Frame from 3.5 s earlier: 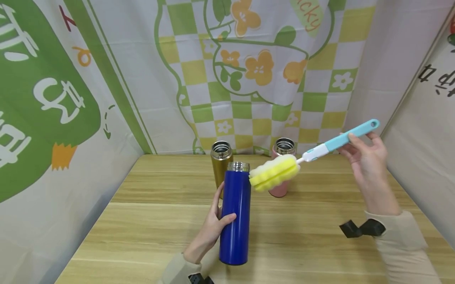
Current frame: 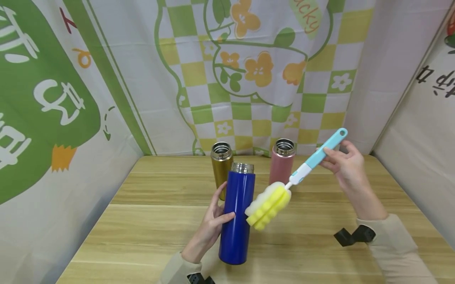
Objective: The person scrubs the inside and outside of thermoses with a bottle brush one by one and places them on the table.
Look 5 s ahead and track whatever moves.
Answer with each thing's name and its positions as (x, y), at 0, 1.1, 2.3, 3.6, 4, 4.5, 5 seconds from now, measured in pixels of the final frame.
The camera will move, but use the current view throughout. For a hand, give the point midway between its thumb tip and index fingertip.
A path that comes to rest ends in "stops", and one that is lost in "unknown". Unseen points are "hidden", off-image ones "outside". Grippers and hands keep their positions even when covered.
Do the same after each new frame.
sponge bottle brush with light blue handle: (296, 178) (304, 163) (313, 170) (302, 168) (297, 183) (290, 205) (292, 191)
right hand: (319, 145) (334, 140) (342, 143) (329, 141) (320, 150) (306, 161) (313, 154)

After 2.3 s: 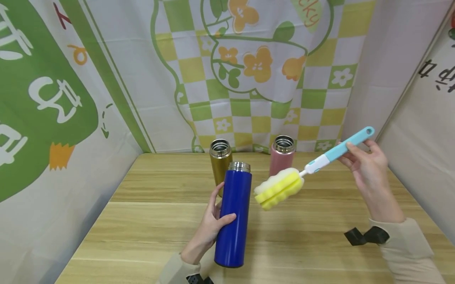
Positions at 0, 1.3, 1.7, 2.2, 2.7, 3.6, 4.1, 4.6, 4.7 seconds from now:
sponge bottle brush with light blue handle: (313, 167) (301, 166) (296, 180) (289, 202) (291, 189) (297, 165) (304, 159) (308, 167) (306, 168)
right hand: (342, 141) (329, 138) (320, 148) (305, 159) (312, 151) (325, 137) (333, 135) stops

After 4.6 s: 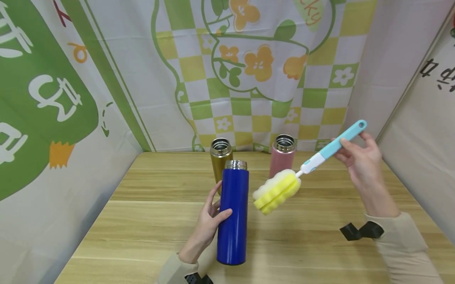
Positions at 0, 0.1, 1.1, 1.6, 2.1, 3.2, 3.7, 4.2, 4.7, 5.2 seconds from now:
blue thermos: (233, 212) (233, 212) (237, 214) (238, 214) (238, 208) (236, 204) (234, 205) (230, 202) (220, 188) (213, 180)
sponge bottle brush with light blue handle: (309, 166) (307, 167) (306, 165) (305, 157) (295, 174) (289, 179) (298, 161) (305, 154) (306, 170) (300, 183)
left hand: (220, 194) (220, 193) (224, 197) (226, 198) (224, 192) (222, 188) (220, 189) (216, 188) (202, 177) (195, 171)
right hand: (337, 135) (336, 135) (336, 133) (337, 130) (324, 141) (315, 143) (329, 134) (339, 133) (336, 143) (327, 152)

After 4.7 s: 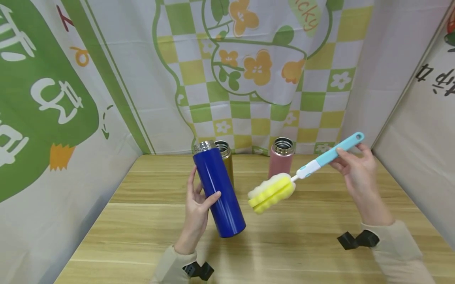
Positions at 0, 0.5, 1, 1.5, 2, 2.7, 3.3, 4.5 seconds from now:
blue thermos: (219, 190) (212, 182) (211, 181) (206, 178) (206, 178) (204, 182) (190, 177) (178, 174)
sponge bottle brush with light blue handle: (304, 172) (298, 185) (292, 187) (280, 190) (278, 194) (294, 186) (305, 191) (320, 196)
left hand: (201, 179) (195, 173) (192, 172) (187, 171) (188, 174) (188, 177) (182, 174) (172, 170)
right hand: (334, 145) (325, 154) (317, 156) (306, 163) (304, 166) (322, 164) (333, 169) (350, 177)

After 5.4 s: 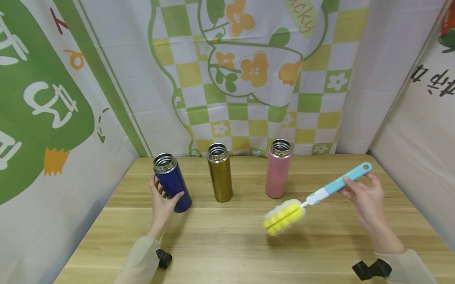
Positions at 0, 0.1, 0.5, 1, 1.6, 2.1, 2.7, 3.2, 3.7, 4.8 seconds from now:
gold thermos: (220, 173) (220, 173) (220, 173) (220, 173) (220, 173) (221, 172) (224, 177) (236, 194) (244, 209) (247, 214)
sponge bottle brush with light blue handle: (316, 197) (315, 197) (314, 196) (312, 195) (310, 195) (310, 194) (314, 191) (319, 188) (321, 186) (312, 148)
left hand: (165, 180) (165, 181) (165, 185) (197, 180) (210, 169) (211, 168) (216, 172) (227, 188) (236, 203) (238, 208)
right hand: (345, 177) (344, 176) (342, 175) (338, 173) (336, 172) (335, 172) (338, 167) (344, 164) (347, 160) (343, 119)

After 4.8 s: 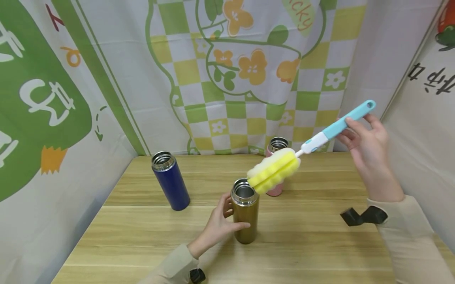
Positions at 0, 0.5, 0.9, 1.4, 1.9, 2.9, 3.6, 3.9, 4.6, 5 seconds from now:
sponge bottle brush with light blue handle: (310, 146) (298, 141) (286, 133) (267, 129) (258, 136) (246, 164) (246, 189) (247, 190) (261, 184) (268, 188)
right hand: (341, 117) (327, 106) (310, 88) (277, 79) (260, 89) (241, 121) (238, 160) (239, 162) (269, 157) (283, 163)

